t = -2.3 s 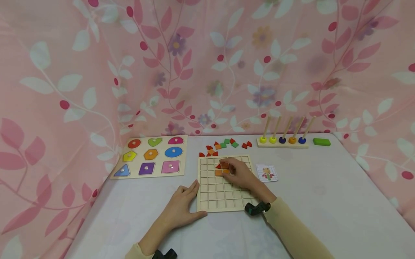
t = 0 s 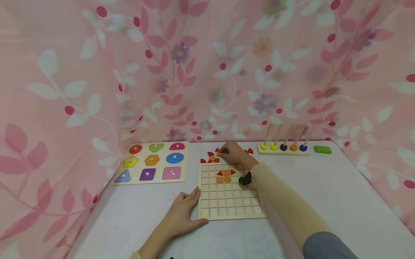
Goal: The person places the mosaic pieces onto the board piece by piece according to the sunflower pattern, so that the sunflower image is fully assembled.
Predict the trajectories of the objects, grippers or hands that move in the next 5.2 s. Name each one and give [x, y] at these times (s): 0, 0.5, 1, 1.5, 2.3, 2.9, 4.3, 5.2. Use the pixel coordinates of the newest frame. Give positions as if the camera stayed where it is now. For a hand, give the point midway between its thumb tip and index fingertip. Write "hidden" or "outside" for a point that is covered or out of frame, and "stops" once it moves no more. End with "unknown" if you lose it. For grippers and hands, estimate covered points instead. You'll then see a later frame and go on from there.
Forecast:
orange square mosaic tile: [219, 153] [220, 153] [232, 161] [235, 172] [235, 179] stops
right hand: [217, 155] [219, 155] [230, 163] [234, 174] [234, 181] [235, 181] [234, 179] [234, 177]

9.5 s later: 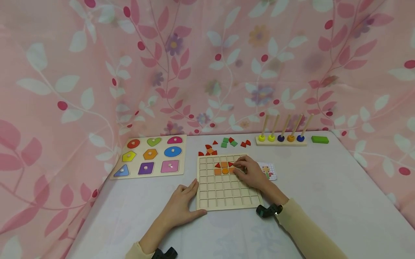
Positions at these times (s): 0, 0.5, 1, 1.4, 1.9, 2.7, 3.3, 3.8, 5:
right hand: [231, 169] [231, 168] [231, 168] [231, 168] [231, 169] [232, 168] [221, 162] [218, 162] [234, 161]

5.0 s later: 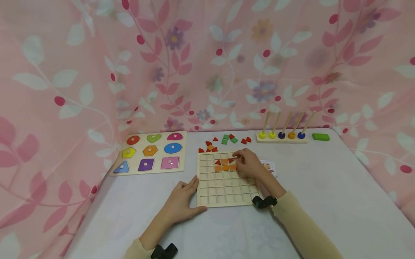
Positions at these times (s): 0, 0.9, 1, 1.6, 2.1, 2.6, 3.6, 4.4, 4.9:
right hand: [234, 159] [233, 162] [233, 162] [234, 163] [234, 161] [236, 155] [224, 142] [210, 147] [207, 146]

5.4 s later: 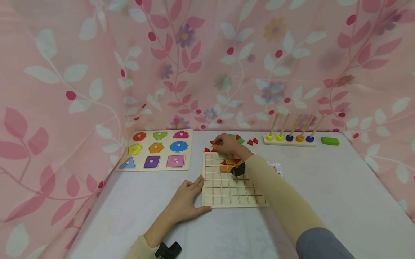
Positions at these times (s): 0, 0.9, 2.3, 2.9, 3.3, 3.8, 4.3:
orange square mosaic tile: [215, 147] [214, 146] [233, 175] stops
right hand: [214, 147] [214, 146] [233, 177] [232, 178] [238, 165] stops

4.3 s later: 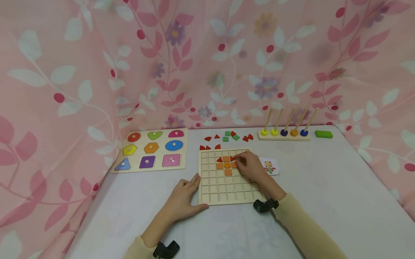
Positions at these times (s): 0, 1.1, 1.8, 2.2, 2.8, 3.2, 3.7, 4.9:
right hand: [233, 161] [234, 160] [232, 162] [232, 161] [237, 145] [234, 138] [235, 137] [225, 139]

